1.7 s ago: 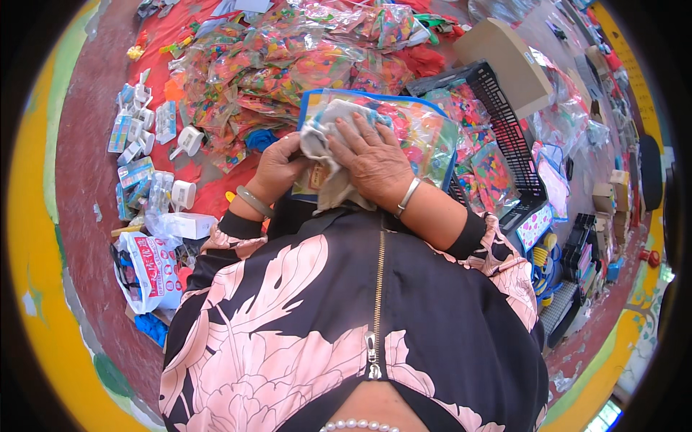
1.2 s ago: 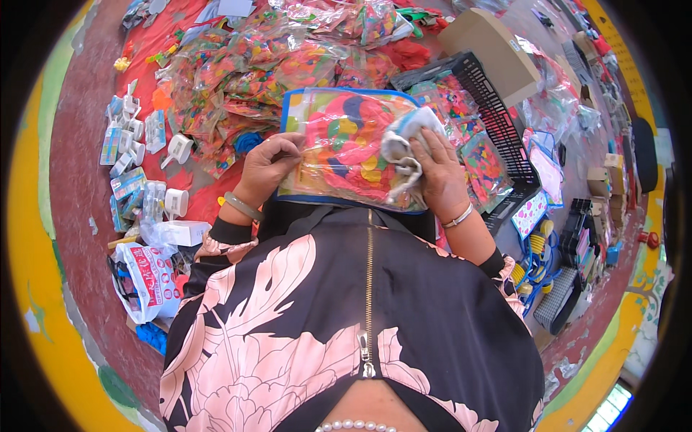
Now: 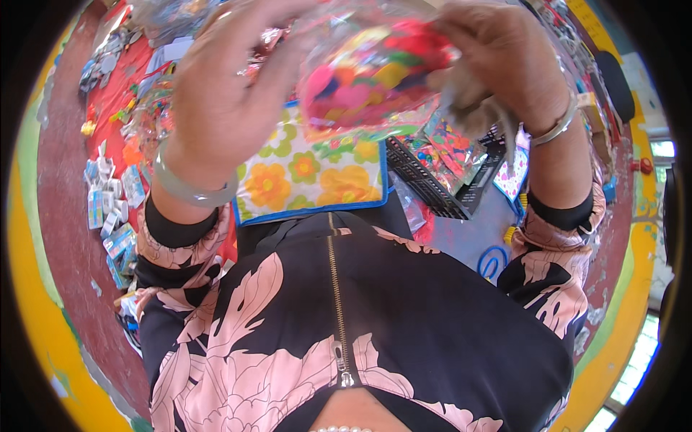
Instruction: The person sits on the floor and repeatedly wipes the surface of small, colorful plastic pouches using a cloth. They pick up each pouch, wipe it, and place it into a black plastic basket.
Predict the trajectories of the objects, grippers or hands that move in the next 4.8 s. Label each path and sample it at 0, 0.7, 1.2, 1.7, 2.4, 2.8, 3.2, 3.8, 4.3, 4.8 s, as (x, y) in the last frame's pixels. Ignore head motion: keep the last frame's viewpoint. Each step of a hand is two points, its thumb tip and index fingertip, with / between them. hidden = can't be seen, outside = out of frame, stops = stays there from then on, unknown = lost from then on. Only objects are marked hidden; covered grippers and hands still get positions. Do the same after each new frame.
white and blue striped cloth: (474, 106) (449, 115) (416, 173) (361, 97) (314, 136) (314, 132) (311, 134) (340, 135) (411, 101) (236, 161)
plastic pouch of colorful balloons: (373, 73) (443, 148) (445, 141) stops
plastic pouch of colorful balloons: hidden hidden hidden hidden hidden hidden (179, 163) (136, 123) (298, 147) (309, 135)
left hand: (297, 41)/(310, 20) (267, 155)/(268, 149) (267, 151)/(269, 146) (273, 150)/(274, 147) (207, 162)/(212, 174) (215, 151)/(215, 159) (173, 161)/(173, 160) (94, 136)/(95, 129) (238, 150)/(240, 152) (244, 173)/(246, 166)
right hand: (450, 33)/(448, 26) (455, 87)/(456, 89) (424, 156)/(426, 157) (386, 75)/(376, 64) (328, 138)/(317, 133) (328, 139)/(318, 132) (324, 138)/(314, 130) (354, 118)/(349, 101) (442, 87)/(429, 76) (274, 164)/(253, 140)

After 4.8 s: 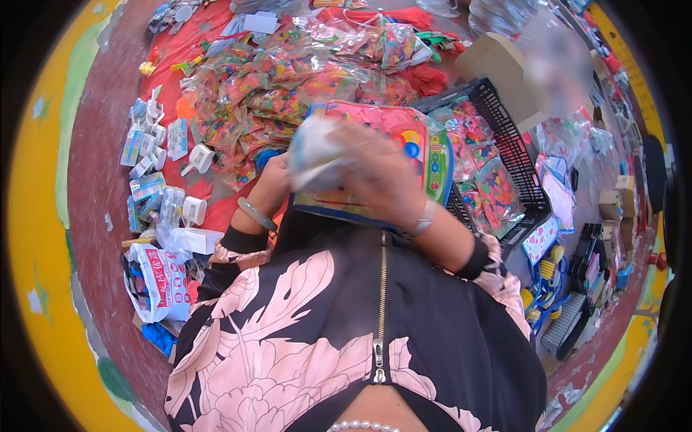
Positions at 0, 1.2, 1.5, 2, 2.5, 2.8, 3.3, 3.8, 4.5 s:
white and blue striped cloth: (319, 154) (477, 167) (432, 163) (498, 160) (446, 248) (401, 157) (363, 164) (477, 204) (463, 244)
plastic pouch of colorful balloons: (384, 151) (371, 165) (367, 166) (394, 115) (371, 167) (363, 168) (373, 167) (373, 170) (419, 140)
left hand: (311, 165)/(314, 160) (312, 153)/(300, 154) (322, 125)/(313, 123) (304, 101)/(307, 102) (296, 179)/(309, 182) (307, 165)/(305, 149) (311, 165)/(304, 145) (314, 162)/(314, 155) (364, 121)/(382, 119)
right hand: (354, 169)/(343, 140) (481, 140)/(484, 140) (422, 132)/(432, 133) (504, 110)/(499, 104) (450, 221)/(447, 214) (427, 138)/(428, 122) (368, 188)/(352, 160) (491, 182)/(486, 176) (451, 198)/(438, 163)

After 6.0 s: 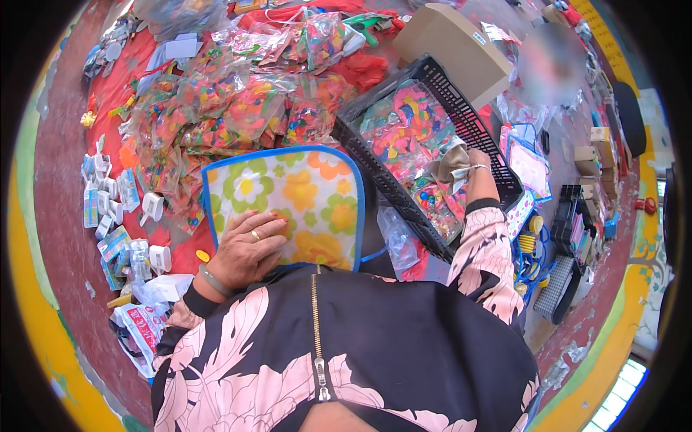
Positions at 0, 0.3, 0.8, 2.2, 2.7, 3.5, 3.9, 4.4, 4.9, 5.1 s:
white and blue striped cloth: (452, 164) (391, 159) (316, 208) (323, 198) (316, 200) (415, 194) (426, 186) (241, 235) (325, 189) (383, 187)
plastic pouch of colorful balloons: (435, 189) (441, 187) (452, 184) stops
plastic pouch of colorful balloons: hidden hidden hidden (219, 172) (160, 182) (275, 201) (292, 197) (303, 197) (289, 213) (293, 210)
left hand: (274, 254)/(281, 243) (286, 257)/(289, 245) (194, 190)/(206, 194) (219, 178)/(217, 182) (143, 175)/(144, 179) (146, 157)/(164, 155) (224, 179)/(224, 176) (223, 207)/(230, 197) stops
right hand: (458, 139)/(457, 138) (401, 121)/(393, 110) (322, 225)/(307, 214) (330, 220)/(316, 208) (321, 220)/(311, 210) (422, 163)/(406, 139) (459, 169)/(439, 144) (253, 248)/(227, 227) (330, 209)/(326, 177) (388, 196)/(388, 178)

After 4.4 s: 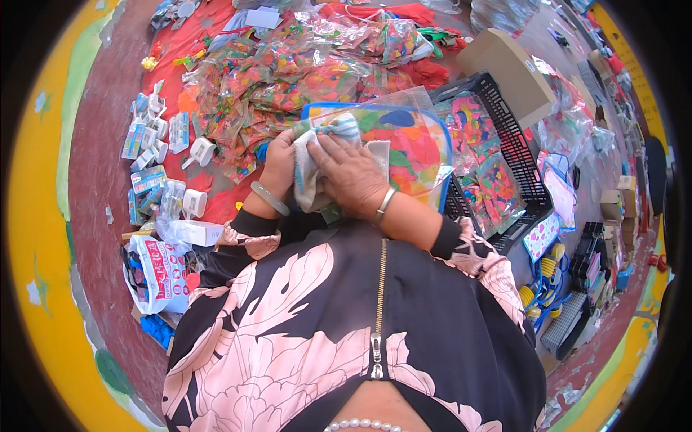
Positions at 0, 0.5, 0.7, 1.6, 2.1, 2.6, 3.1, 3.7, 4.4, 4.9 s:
white and blue striped cloth: (324, 157) (405, 143) (448, 161) (484, 129) (456, 207) (412, 117) (354, 132) (468, 194) (435, 177) (430, 190)
plastic pouch of colorful balloons: (384, 146) (366, 158) (371, 157) (379, 143) (374, 141) (372, 158) (380, 161) (374, 159) stops
left hand: (308, 134)/(317, 129) (308, 136)/(315, 134) (307, 136)/(314, 134) (297, 137)/(300, 126) (295, 158)/(306, 162) (317, 152)/(305, 144) (320, 156)/(315, 140) (318, 156)/(311, 141) (316, 159)/(311, 143) (308, 156)/(307, 141)
right hand: (330, 173)/(314, 145) (404, 163)/(409, 132) (451, 169)/(454, 154) (472, 101)/(462, 95) (463, 192)/(458, 181) (438, 97)/(431, 83) (365, 164)/(352, 140) (477, 183)/(475, 180) (445, 142)/(447, 138) (448, 148)/(450, 145)

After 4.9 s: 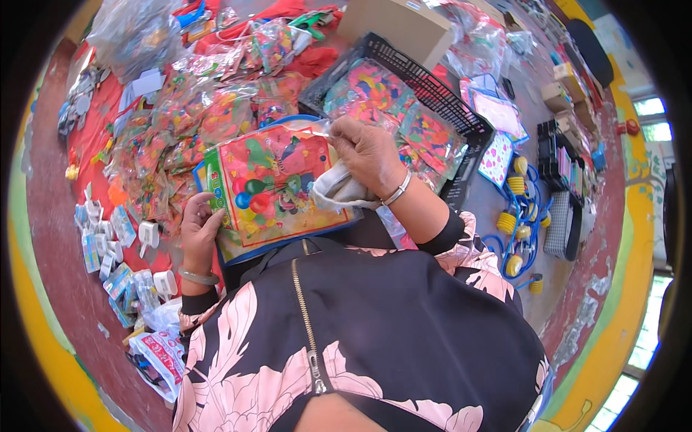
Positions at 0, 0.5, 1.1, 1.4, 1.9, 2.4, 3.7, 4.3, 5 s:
white and blue striped cloth: (341, 189) (478, 129) (443, 160) (449, 187) (439, 186) (420, 187) (267, 189) (286, 159) (293, 156)
plastic pouch of colorful balloons: (276, 184) (437, 111) (415, 144) (421, 146) (416, 141) stops
left hand: (220, 210)/(213, 196) (213, 204)/(213, 196) (211, 202)/(212, 195) (213, 206)/(214, 198) (212, 206)/(213, 198) (204, 212)/(203, 205) (217, 205)/(220, 196) (202, 196)/(205, 202) (208, 178)/(208, 182)
right hand: (340, 138)/(341, 134) (480, 87)/(479, 84) (453, 137)/(457, 136) (456, 163)/(458, 161) (432, 164)/(436, 163) (420, 167)/(426, 174) (294, 199)/(269, 177) (309, 171)/(287, 147) (311, 178)/(299, 151)

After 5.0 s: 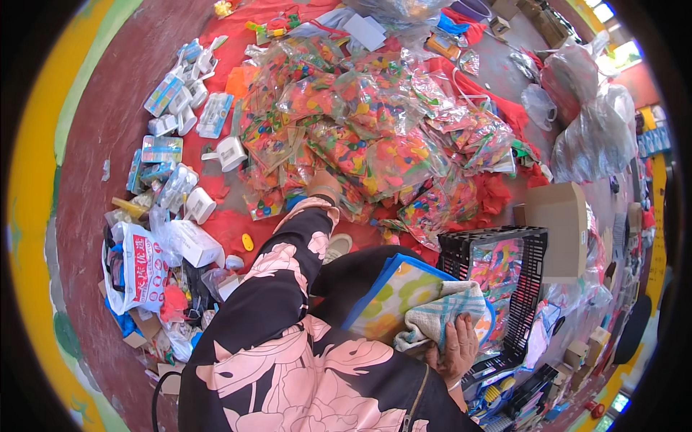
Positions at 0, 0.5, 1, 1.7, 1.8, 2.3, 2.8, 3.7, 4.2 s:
white and blue striped cloth: (441, 315) (438, 319) (433, 328) (525, 372) (529, 383) (395, 316) (445, 321) (487, 327) (530, 399)
plastic pouch of colorful balloons: hidden (320, 183) (270, 186) (464, 355) (432, 338) (436, 325) (414, 318) (426, 316) (490, 377)
left hand: (327, 181)/(322, 180) (310, 182)/(303, 181) (263, 169)/(261, 170) (442, 306)/(451, 296) (410, 295)/(417, 285) (386, 273)/(391, 275) (380, 278)/(383, 283) (396, 284)/(400, 263) (405, 361)/(405, 357)
right hand: (434, 344)/(450, 322) (439, 345)/(452, 322) (437, 343)/(446, 327) (531, 373)/(534, 368) (545, 385)/(550, 376) (377, 332)/(389, 308) (449, 328)/(464, 305) (496, 305)/(499, 292) (553, 385)/(559, 380)

